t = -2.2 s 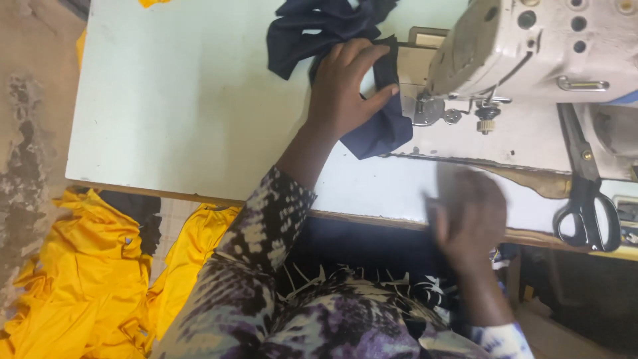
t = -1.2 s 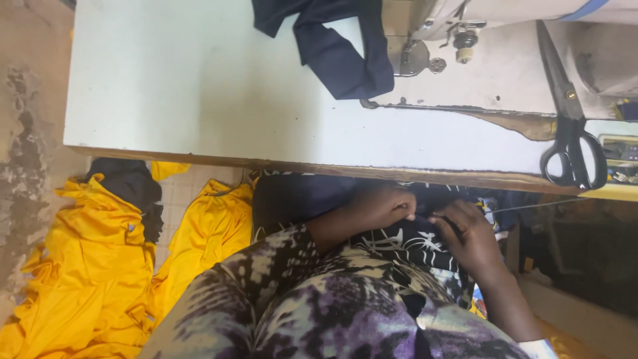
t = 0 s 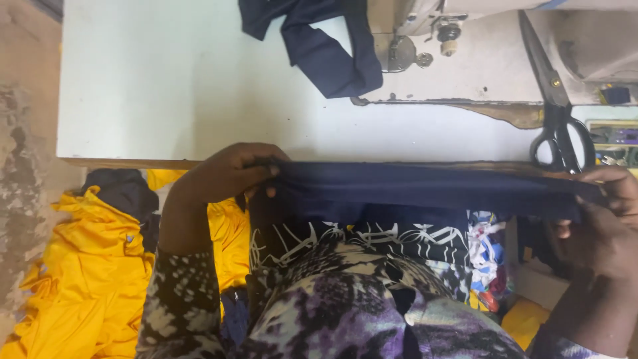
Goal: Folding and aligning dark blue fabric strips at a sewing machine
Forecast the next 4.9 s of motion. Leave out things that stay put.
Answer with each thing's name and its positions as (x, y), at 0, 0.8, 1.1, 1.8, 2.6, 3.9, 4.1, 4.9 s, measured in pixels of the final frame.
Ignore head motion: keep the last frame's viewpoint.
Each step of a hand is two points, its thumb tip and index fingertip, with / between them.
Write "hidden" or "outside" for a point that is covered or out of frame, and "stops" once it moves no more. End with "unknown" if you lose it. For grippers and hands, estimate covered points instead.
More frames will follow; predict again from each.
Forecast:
dark blue fabric strip: (424, 187) (416, 146) (419, 150) (381, 125) (396, 144) (378, 129) (383, 118) (397, 98)
left hand: (278, 173)/(290, 174) (261, 165)/(252, 128) (263, 155)/(262, 150) (302, 66)/(298, 62) (410, 84)/(408, 75) (388, 57)/(385, 40) (379, 75)/(396, 35) (413, 115)/(411, 87)

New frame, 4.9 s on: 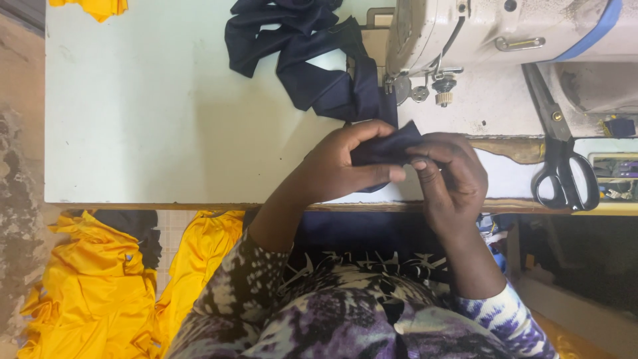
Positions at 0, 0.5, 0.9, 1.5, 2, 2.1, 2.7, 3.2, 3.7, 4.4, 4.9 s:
dark blue fabric strip: (384, 150) (390, 165) (390, 151) (377, 163) (375, 162) (377, 157) (336, 126) (298, 108) (316, 79) (313, 68) (302, 96)
left hand: (399, 172)/(399, 136) (397, 139)/(424, 129) (391, 141)/(393, 131) (371, 134)/(376, 125) (357, 96)/(361, 75) (364, 99)/(370, 81) (368, 132)/(380, 111) (377, 105)/(376, 100) (382, 109)/(378, 91) (378, 94)/(376, 79) (376, 98)/(369, 85)
right hand: (419, 156)/(413, 153) (418, 152)/(433, 150) (425, 142)/(443, 118) (413, 138)/(410, 135) (396, 98)/(400, 98) (397, 96)/(403, 96) (395, 112)/(402, 101) (398, 106)/(404, 108) (397, 114)/(393, 105) (393, 113)/(387, 95) (412, 137)/(407, 123)

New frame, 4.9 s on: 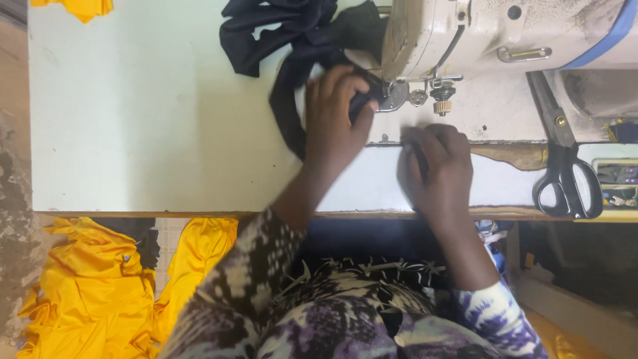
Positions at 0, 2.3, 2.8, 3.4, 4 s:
dark blue fabric strip: (294, 100) (325, 109) (300, 96) (270, 107) (270, 107)
left hand: (371, 102)/(364, 89) (373, 98)/(375, 69) (303, 45)/(305, 47) (397, 244)/(385, 237) (403, 250)/(404, 246)

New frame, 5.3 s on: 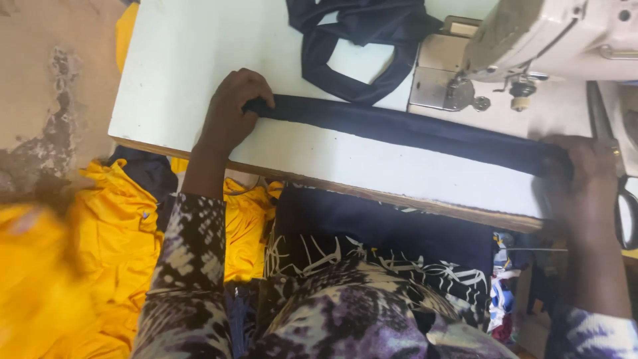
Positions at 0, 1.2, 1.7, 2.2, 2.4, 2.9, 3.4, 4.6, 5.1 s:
dark blue fabric strip: (409, 130) (395, 186) (381, 162) (408, 143) (398, 144) (439, 140) (445, 163) (448, 141) (446, 141)
left hand: (246, 116)/(271, 105) (268, 169)/(272, 157) (220, 125)/(224, 121) (243, 85)/(242, 87) (262, 65)/(256, 60) (480, 152)/(482, 129) (466, 115)/(462, 113) (444, 119)/(462, 68) (462, 109)/(463, 99)

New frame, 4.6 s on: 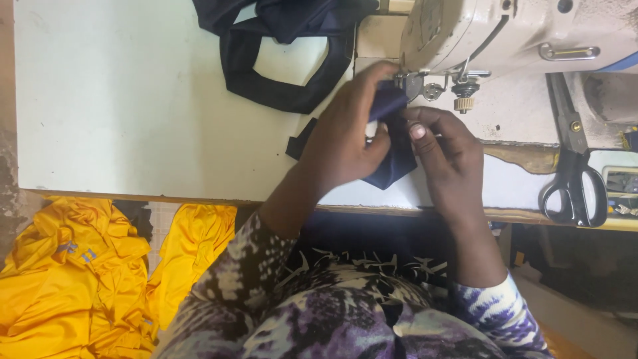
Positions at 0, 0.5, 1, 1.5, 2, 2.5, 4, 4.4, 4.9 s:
dark blue fabric strip: (391, 155) (389, 154) (384, 153) (382, 151) (351, 136) (341, 122) (355, 77) (356, 70) (339, 83)
left hand: (385, 128)/(393, 71) (397, 123)/(400, 106) (381, 105)/(373, 104) (367, 92)/(363, 96) (390, 137)/(391, 106) (368, 147)/(385, 123) (391, 100)/(391, 84) (388, 90)/(393, 69) (373, 78)/(370, 67)
right hand: (416, 126)/(407, 114) (414, 121)/(412, 112) (412, 108)/(415, 120) (406, 100)/(413, 106) (398, 108)/(417, 105) (396, 122)/(410, 118) (404, 109)/(420, 118) (410, 119)/(404, 104) (433, 126)/(425, 93)

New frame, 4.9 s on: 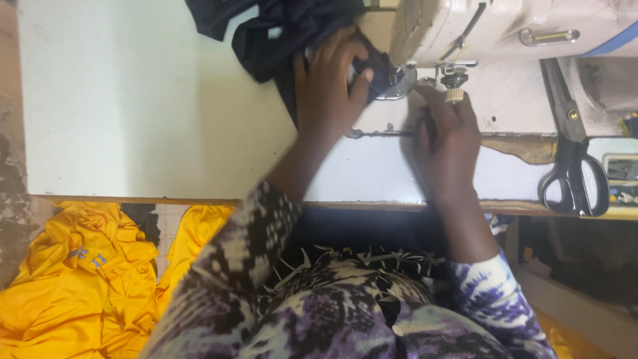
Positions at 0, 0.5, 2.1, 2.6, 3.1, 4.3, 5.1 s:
dark blue fabric strip: (334, 80) (348, 123) (349, 98) (319, 73) (274, 99) stops
dark blue fabric strip: hidden hidden hidden hidden (379, 255) (411, 224) (326, 170)
left hand: (367, 74)/(363, 63) (369, 100)/(381, 92) (381, 86)/(376, 59) (337, 41)/(329, 21) (377, 178)/(382, 166) (288, 247)/(296, 230) (215, 207)/(211, 173)
right hand: (427, 118)/(418, 85) (451, 147)/(442, 123) unknown

